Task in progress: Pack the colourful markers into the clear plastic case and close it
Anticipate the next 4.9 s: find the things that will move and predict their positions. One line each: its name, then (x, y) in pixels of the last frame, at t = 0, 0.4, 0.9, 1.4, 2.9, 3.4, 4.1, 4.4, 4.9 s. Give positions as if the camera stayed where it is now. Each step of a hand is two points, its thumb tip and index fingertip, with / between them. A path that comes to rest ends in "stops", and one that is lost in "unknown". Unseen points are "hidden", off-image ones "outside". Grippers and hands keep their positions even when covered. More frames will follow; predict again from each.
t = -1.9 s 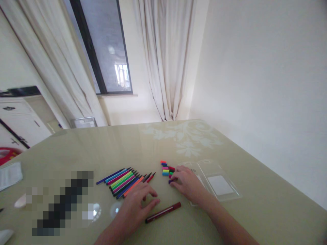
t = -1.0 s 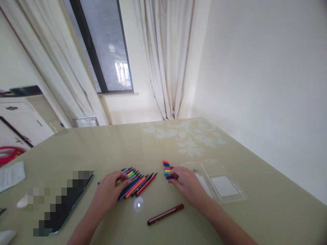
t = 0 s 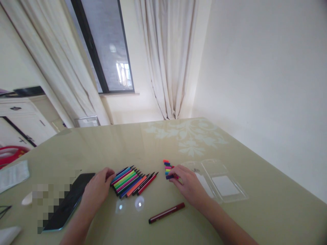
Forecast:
dark purple marker: (116, 174) (146, 177) (150, 181) (152, 188) (161, 208) stops
dark purple marker cap: (170, 177) (171, 171) (169, 175) (163, 183) (175, 198) stops
dark blue marker: (130, 186) hidden hidden hidden (135, 181) (147, 185) (152, 192) (152, 190) (154, 198)
dark blue marker cap: (167, 164) (167, 164) (167, 164) (167, 164) (167, 174) (164, 176) (161, 188) (162, 186) (162, 195)
left hand: (112, 173)/(113, 176) (145, 179)/(148, 175) (149, 183)/(152, 178) (153, 187)/(156, 182) (135, 180)/(136, 180) (150, 184)/(153, 182) (157, 190)/(158, 192) (156, 190)/(159, 188) (158, 199)/(161, 199)
right hand: (171, 177)/(168, 178) (171, 173)/(167, 171) (169, 175)/(165, 174) (165, 181)/(162, 183) (168, 175)/(166, 173) (167, 177)/(165, 174) (165, 187)/(163, 189) (164, 187)/(163, 185) (160, 197)/(158, 195)

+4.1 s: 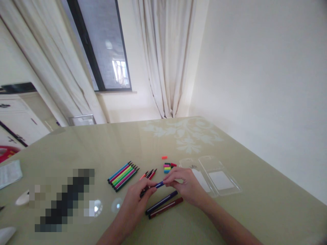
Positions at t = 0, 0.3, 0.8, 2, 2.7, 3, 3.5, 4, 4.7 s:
dark blue marker: (152, 188) (152, 186) (154, 194) (155, 195) (150, 201) stops
dark blue marker cap: (160, 184) (162, 181) (162, 190) (164, 191) stops
bright green marker: (124, 176) (124, 176) (124, 176) (124, 176) (125, 170) (127, 167) (146, 177) (152, 182) (154, 194)
bright green marker cap: hidden hidden (174, 170) (174, 170) (174, 169) (170, 166) (164, 172) (161, 180) (167, 186)
left hand: (156, 186)/(158, 188) (156, 185)/(158, 184) (158, 195)/(161, 194) (161, 195)/(162, 193) (122, 173)/(122, 174) (128, 170)/(128, 168) (146, 179)/(149, 178) (151, 182)/(152, 184) (143, 176)/(144, 179)
right hand: (165, 182)/(163, 184) (163, 182)/(162, 181) (160, 192)/(158, 191) (178, 166)/(176, 169) (175, 170)/(175, 170) (171, 168)/(170, 167) (166, 173)/(163, 171) (163, 179)/(160, 178) (169, 172)/(168, 173)

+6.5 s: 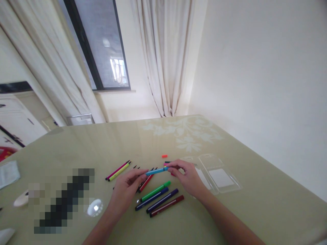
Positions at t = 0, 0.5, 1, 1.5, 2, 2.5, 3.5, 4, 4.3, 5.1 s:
light blue marker: (155, 172) (155, 175) (155, 188) stops
light blue marker cap: (166, 169) (165, 173) (168, 182) stops
black marker: (144, 179) (144, 179) (144, 179) (139, 175) (141, 171) (147, 173) (153, 178) (155, 182) stops
black marker cap: hidden hidden (173, 165) (173, 165) (174, 164) (169, 164) (163, 174) (167, 179) stops
red marker: (146, 183) (146, 183) (146, 183) (146, 183) (146, 183) (146, 183) (146, 183) (146, 183) (143, 174) (153, 176)
red marker cap: (174, 162) (174, 162) (174, 162) (174, 162) (174, 162) (174, 162) (174, 162) (174, 162) (174, 162) (162, 172)
left hand: (147, 175)/(148, 171) (145, 175)/(146, 174) (143, 180)/(144, 178) (139, 178)/(137, 178) (141, 172)/(141, 171) (145, 174)/(147, 172) (150, 180)/(152, 176) (152, 181)/(152, 184) (141, 177)/(139, 176) (149, 179)/(150, 179)
right hand: (168, 169)/(165, 167) (167, 173)/(164, 172) (170, 179)/(167, 181) (177, 166)/(175, 167) (176, 165)/(176, 165) (171, 165)/(168, 165) (164, 174)/(162, 175) (175, 163)/(174, 164) (176, 162)/(175, 163) (165, 171)/(162, 171)

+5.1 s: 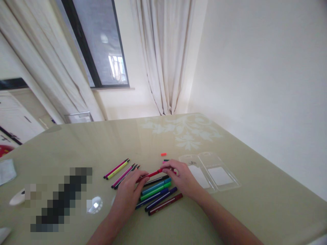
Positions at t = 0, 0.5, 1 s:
left hand: (148, 177)/(148, 177) (141, 171)/(145, 171) (132, 171)/(130, 175)
right hand: (164, 169)/(161, 170) (164, 168)/(161, 169) (164, 156)/(161, 156)

